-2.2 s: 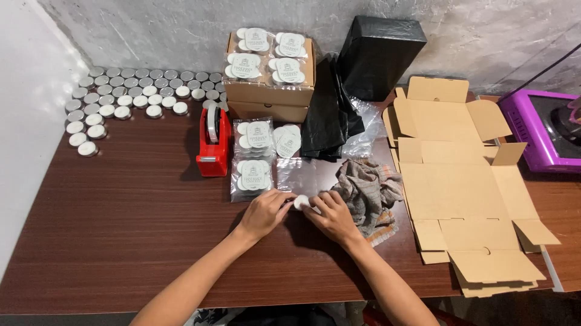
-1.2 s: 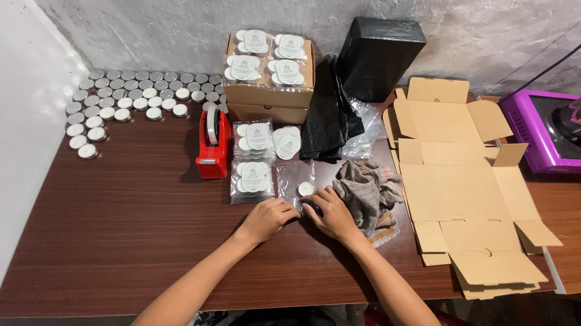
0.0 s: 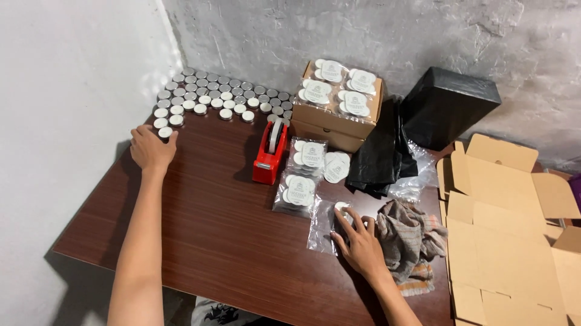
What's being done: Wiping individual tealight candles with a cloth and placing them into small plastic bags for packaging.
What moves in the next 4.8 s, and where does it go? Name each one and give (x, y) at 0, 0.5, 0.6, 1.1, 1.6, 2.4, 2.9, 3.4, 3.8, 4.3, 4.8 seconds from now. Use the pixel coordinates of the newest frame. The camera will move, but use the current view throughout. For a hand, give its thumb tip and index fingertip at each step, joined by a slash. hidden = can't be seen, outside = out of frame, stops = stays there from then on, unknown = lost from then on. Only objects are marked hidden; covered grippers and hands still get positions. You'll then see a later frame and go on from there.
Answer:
white tealight candle: (165, 133) (160, 135) (162, 130) (302, 179) (340, 213) (338, 213) (336, 214) (337, 211) (340, 212) (341, 216) (338, 207)
grey checked cloth: (410, 240) (406, 244) (401, 248) (385, 253) (372, 243) stops
left hand: (176, 133)/(148, 129) (171, 134)/(156, 139) (170, 128)/(157, 130) (312, 194)/(314, 173) (339, 222)/(342, 209) (333, 218)/(338, 206) (329, 219)/(339, 206) (332, 219)/(339, 206) (338, 217)/(339, 205) (337, 222)/(340, 212) (336, 215)/(337, 201)
right hand: (332, 235)/(336, 210) (371, 240)/(380, 207) (376, 233)/(389, 203) (382, 217)/(383, 203) (347, 219)/(342, 205) (342, 218)/(342, 209) (342, 214)/(340, 207) (335, 221)/(334, 219) (345, 214)/(343, 209) (344, 217)/(342, 209) (337, 226)/(336, 219)

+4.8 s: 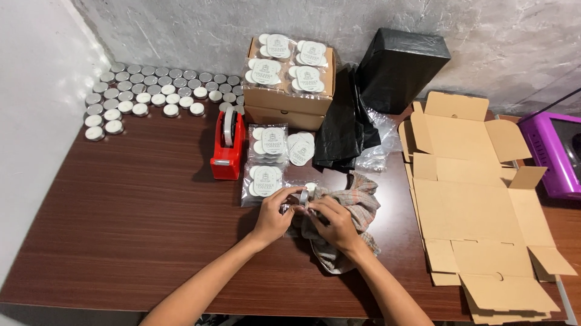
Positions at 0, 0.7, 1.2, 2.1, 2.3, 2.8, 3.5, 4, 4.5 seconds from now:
right hand: (309, 212)/(306, 206) (313, 206)/(306, 206) (314, 202)/(313, 198) (316, 199)/(308, 201) (312, 201)/(305, 202) (314, 201)/(305, 201) (315, 205)/(307, 207) (315, 197)/(308, 190) (313, 206)/(313, 194)

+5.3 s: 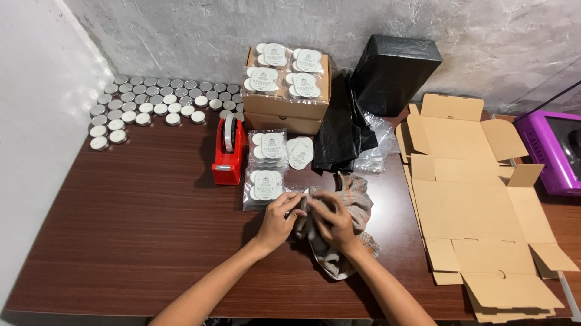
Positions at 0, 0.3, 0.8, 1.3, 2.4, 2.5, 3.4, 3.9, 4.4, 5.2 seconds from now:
white tealight candle: (305, 204) (303, 204) (302, 202) (308, 205) (306, 215) (305, 216) (313, 214) (315, 208) (309, 233) (303, 202)
grey checked cloth: (341, 225) (340, 224) (339, 225) (340, 225) (351, 228) (352, 228) (375, 210) stops
small clear plastic bag: (299, 212) (299, 212) (299, 212) (299, 212) (299, 212) (299, 212) (305, 212) (310, 205) stops
left hand: (304, 209)/(305, 195) (303, 210)/(306, 196) (300, 205)/(300, 192) (308, 210)/(307, 196) (306, 224)/(310, 209) (303, 226)/(309, 211) (298, 247)/(298, 217) (299, 231)/(296, 228) (300, 221)/(298, 218) (298, 224)/(299, 221)
right hand: (315, 207)/(309, 199) (313, 204)/(305, 203) (307, 215)/(307, 223) (316, 199)/(316, 195) (332, 203)/(335, 202) (327, 215)/(337, 203) (315, 219)/(315, 214) (316, 214)/(315, 205) (313, 239)/(310, 233) (304, 231)/(317, 226)

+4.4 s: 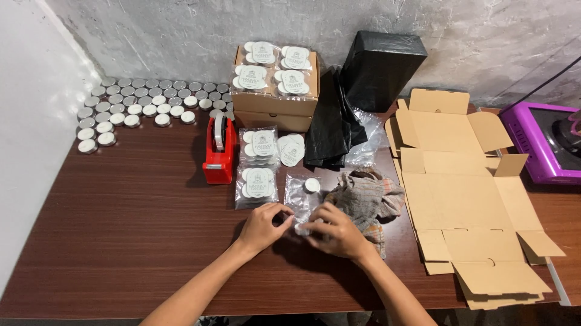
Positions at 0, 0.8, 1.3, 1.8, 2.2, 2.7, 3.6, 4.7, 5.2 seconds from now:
white tealight candle: (302, 229) (296, 200) (291, 185) stops
white tealight candle: (162, 120) (162, 120) (162, 120) (162, 120) (162, 120) (155, 122) (302, 195) (304, 202) (304, 199)
grey checked cloth: (368, 204) (368, 204) (368, 204) (368, 204) (368, 204) (359, 212) (344, 216) stops
left hand: (294, 218)/(292, 215) (292, 221)/(293, 218) (291, 227)/(290, 222) (270, 227)/(258, 224) (144, 137)/(138, 128) (164, 126)/(149, 123) (310, 206)/(306, 190) (309, 210)/(306, 197) (308, 209)/(305, 197)
right hand: (306, 235)/(303, 229) (298, 228)/(311, 222) (305, 216)/(306, 207) (299, 218)/(295, 193) (313, 203)/(311, 186) (339, 194)/(340, 181) (316, 194)/(313, 189) (311, 196)/(302, 195) (312, 191)/(304, 195)

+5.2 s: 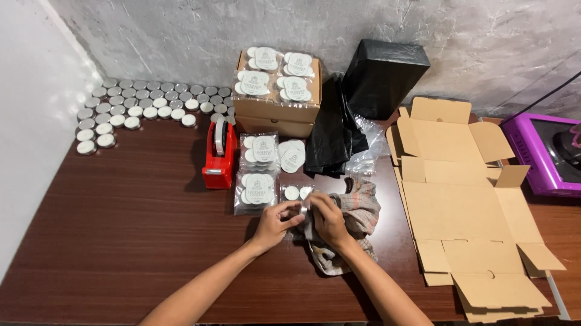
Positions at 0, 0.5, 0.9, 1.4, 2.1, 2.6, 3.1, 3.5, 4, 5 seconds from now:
right hand: (312, 200)/(303, 204) (310, 203)/(301, 203) (305, 206)/(301, 205) (307, 205)/(303, 198) (308, 203)/(306, 202) (306, 211)/(304, 211) (304, 208)/(303, 205) stops

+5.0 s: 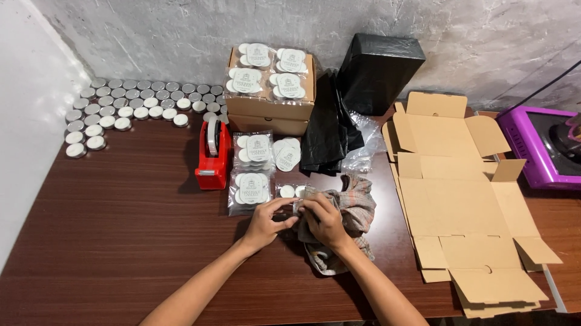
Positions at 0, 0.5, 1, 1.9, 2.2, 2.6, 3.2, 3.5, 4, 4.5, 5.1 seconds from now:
left hand: (298, 217)/(298, 199) (299, 216)/(295, 192) (296, 214)/(298, 200) stops
right hand: (302, 205)/(299, 207) (303, 206)/(298, 198) (306, 211)/(306, 203) (303, 205)/(299, 202) (303, 203)/(298, 203) (301, 206)/(296, 207) (296, 217)/(293, 218) (305, 206)/(301, 203) (305, 202)/(300, 201) (300, 201)/(297, 201) (298, 207)/(297, 205)

